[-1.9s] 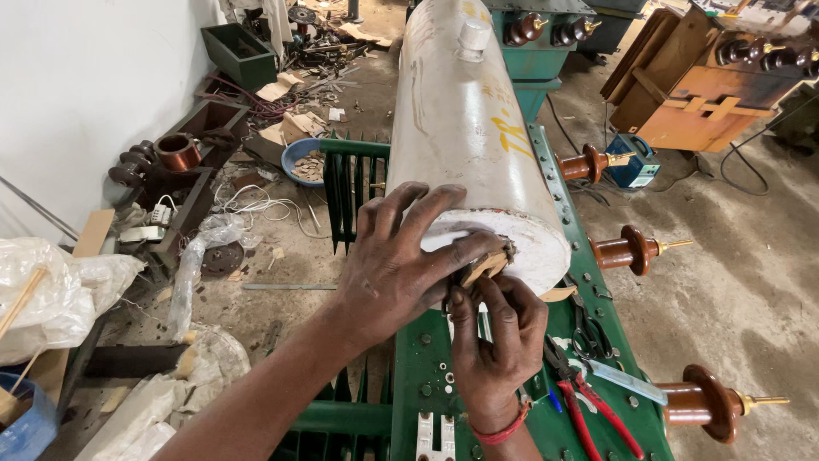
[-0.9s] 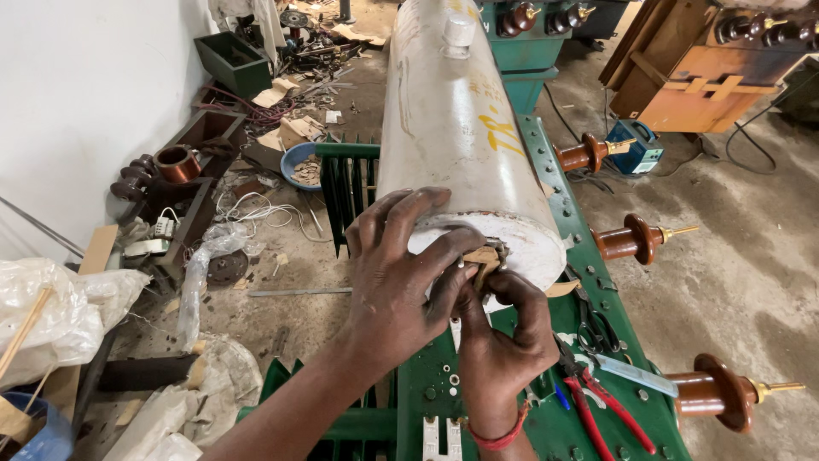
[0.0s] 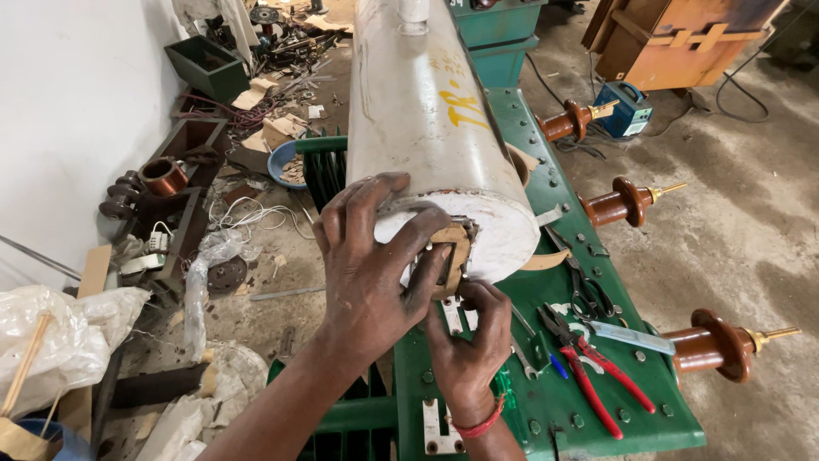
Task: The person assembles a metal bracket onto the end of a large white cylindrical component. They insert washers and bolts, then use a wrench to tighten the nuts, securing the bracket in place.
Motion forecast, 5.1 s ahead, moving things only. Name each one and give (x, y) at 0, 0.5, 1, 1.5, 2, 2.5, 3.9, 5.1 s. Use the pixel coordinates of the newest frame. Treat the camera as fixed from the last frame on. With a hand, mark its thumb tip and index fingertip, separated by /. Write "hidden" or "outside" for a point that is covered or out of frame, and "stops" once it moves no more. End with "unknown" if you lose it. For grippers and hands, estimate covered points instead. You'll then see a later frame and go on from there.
white slotted metal bracket plate: (439, 429) (439, 429) (439, 429) (439, 429) (439, 429) (439, 429) (433, 294) (432, 292)
left hand: (441, 253)/(439, 222) (439, 251)/(439, 222) (440, 254)/(429, 223) (438, 265)/(452, 251) (431, 265)/(444, 253) (431, 268)/(447, 257) (419, 261)/(445, 252) (416, 264)/(447, 258)
right hand: (431, 300)/(465, 286) (425, 300)/(460, 283) (429, 298)/(460, 282) (424, 295)/(451, 282) (423, 294)/(454, 284) (492, 366)/(495, 359) (412, 304)/(468, 287) (412, 303)/(464, 290)

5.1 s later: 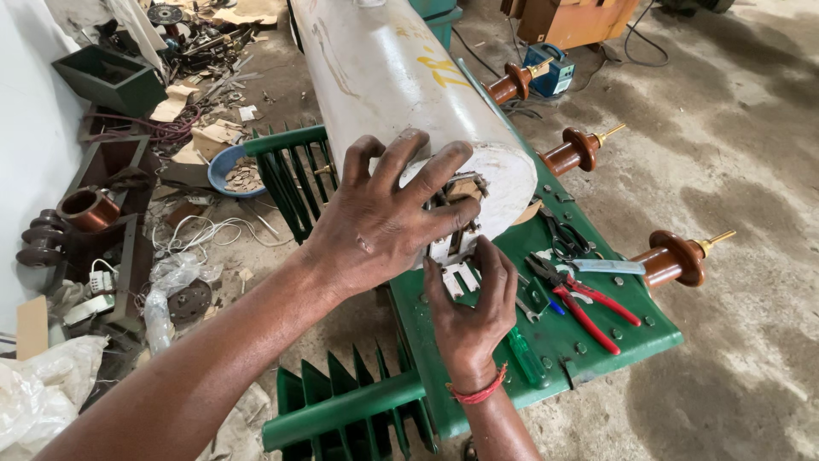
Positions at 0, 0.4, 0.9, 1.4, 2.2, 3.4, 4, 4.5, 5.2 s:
white slotted metal bracket plate: (453, 246) (450, 244) (452, 233) (462, 230) (466, 235) hidden hidden hidden hidden
white slotted metal bracket plate: (459, 279) (459, 279) (459, 279) (459, 279) (464, 268) (481, 216) (468, 220) (471, 217) (477, 217)
left hand: (431, 222)/(464, 207) (439, 228)/(464, 210) (454, 261)/(374, 183) (463, 247)/(375, 176) (460, 250)/(384, 173) (441, 238)/(378, 178) (437, 237)/(375, 180) (435, 230)/(377, 179) (414, 230)/(381, 182)
right hand: (430, 263)/(483, 238) (431, 265)/(475, 238) (443, 264)/(481, 234) (464, 281)/(498, 238) (451, 291)/(463, 281) (447, 238)/(512, 198) (437, 235)/(496, 196) (437, 232)/(499, 189) (439, 233)/(498, 186)

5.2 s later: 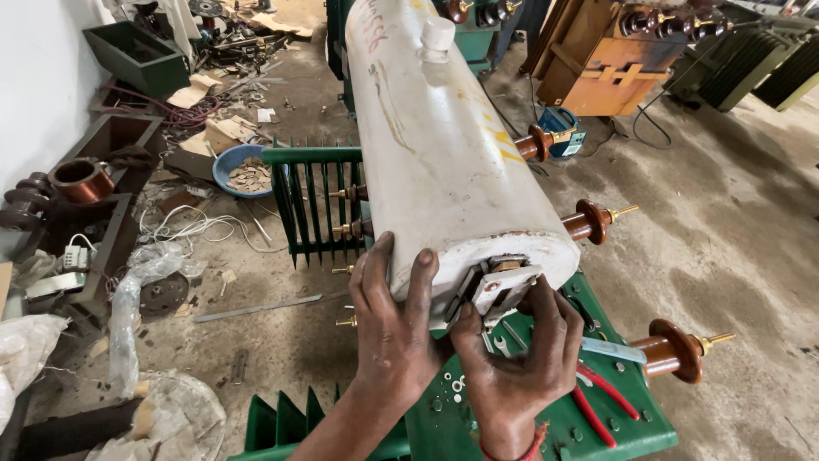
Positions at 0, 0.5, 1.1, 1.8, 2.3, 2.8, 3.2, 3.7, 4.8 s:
white slotted metal bracket plate: (503, 292) (497, 288) (526, 402) (558, 375) (521, 304) (513, 306) (506, 301) (507, 298) (501, 295)
left hand: (439, 295)/(426, 253) (457, 301)/(418, 247) (476, 333)/(423, 250) (482, 334)/(428, 256) (473, 316)/(427, 252) (441, 304)/(425, 254) (453, 312)/(422, 258) (443, 304)/(426, 255) (460, 300)/(428, 252)
right hand: (469, 308)/(539, 276) (463, 310)/(543, 279) (471, 393)/(551, 339) (547, 382)/(531, 348) (465, 306)/(552, 279) (452, 300)/(544, 287) (451, 297)/(535, 287) (454, 292)/(548, 280) (467, 306)/(519, 299)

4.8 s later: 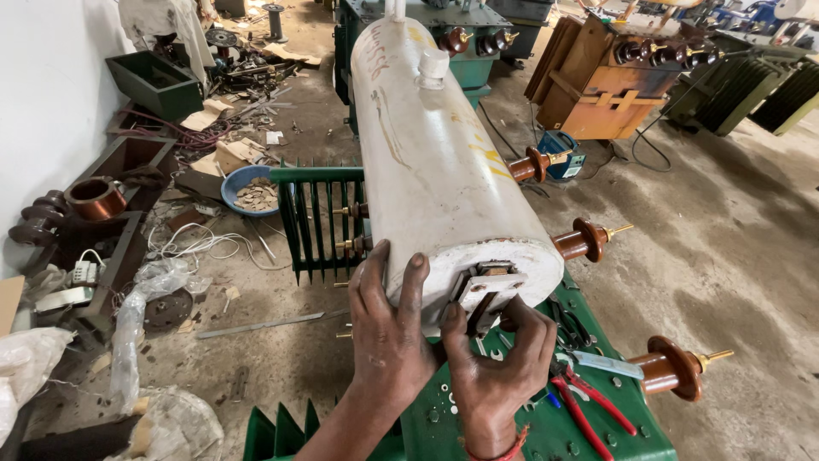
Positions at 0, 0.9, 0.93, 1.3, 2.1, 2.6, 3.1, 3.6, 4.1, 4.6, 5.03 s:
white slotted metal bracket plate: (486, 297) (488, 274) (487, 271) (485, 282) (489, 281) (480, 282) (482, 282) (482, 287) stops
left hand: (449, 302)/(416, 255) (476, 306)/(510, 274) (478, 306)/(510, 274) (481, 304)/(508, 279) (471, 323)/(508, 290) (475, 330)/(498, 289) (486, 331)/(498, 288) (474, 325)/(497, 291) (477, 332)/(495, 296) (477, 334)/(495, 297) (484, 338)/(500, 298)
right hand: (455, 308)/(503, 301) (471, 320)/(517, 295) (471, 320)/(514, 296) (471, 319)/(505, 300) (473, 317)/(517, 300) (491, 317)/(503, 303) (491, 315)/(499, 309) (453, 396)/(455, 388) (449, 386)/(457, 379) (493, 364)/(494, 362) (499, 324)/(503, 319)

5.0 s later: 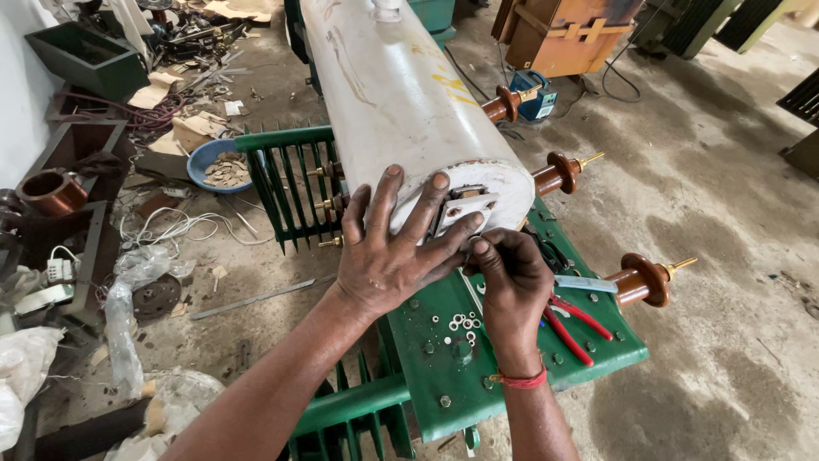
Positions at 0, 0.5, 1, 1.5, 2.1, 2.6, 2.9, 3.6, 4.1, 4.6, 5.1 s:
right hand: (482, 245)/(485, 241) (474, 248)/(486, 241) (484, 259)/(488, 256) (431, 308)/(435, 304) (474, 246)/(483, 234) (475, 244)/(483, 235) (477, 242)/(485, 236) (492, 229)/(474, 256) (485, 226)/(477, 251) (474, 237)/(472, 250) (478, 238)/(477, 247)

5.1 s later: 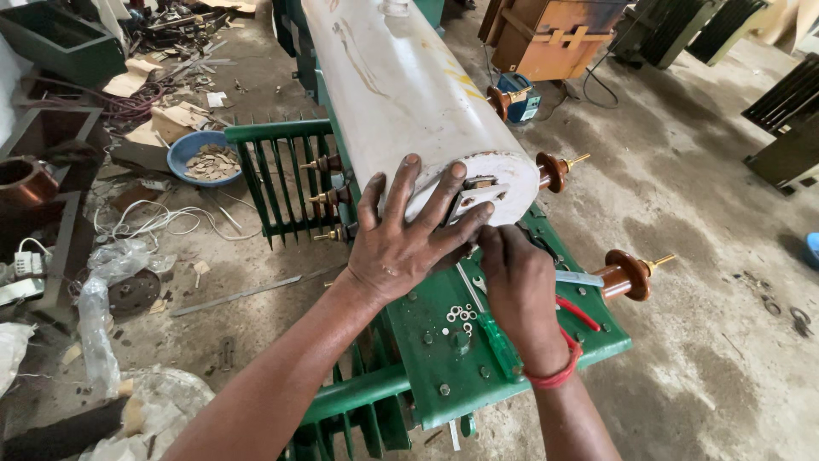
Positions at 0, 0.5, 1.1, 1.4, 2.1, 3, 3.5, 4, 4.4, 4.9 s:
left hand: (472, 240)/(492, 206) (478, 248)/(494, 207) (475, 257)/(493, 206) (462, 228)/(494, 204) (472, 253)/(490, 208) (475, 261)/(492, 211) (471, 256)/(491, 208) (457, 226)/(489, 203) stops
right hand: (488, 231)/(485, 240) (476, 275)/(476, 272) (464, 285)/(464, 283) (466, 242)/(470, 234) (500, 268)/(498, 261) (478, 342)/(471, 333) (476, 292)/(480, 281) (455, 252)/(464, 236) (458, 246)/(466, 238) (450, 246)/(462, 241)

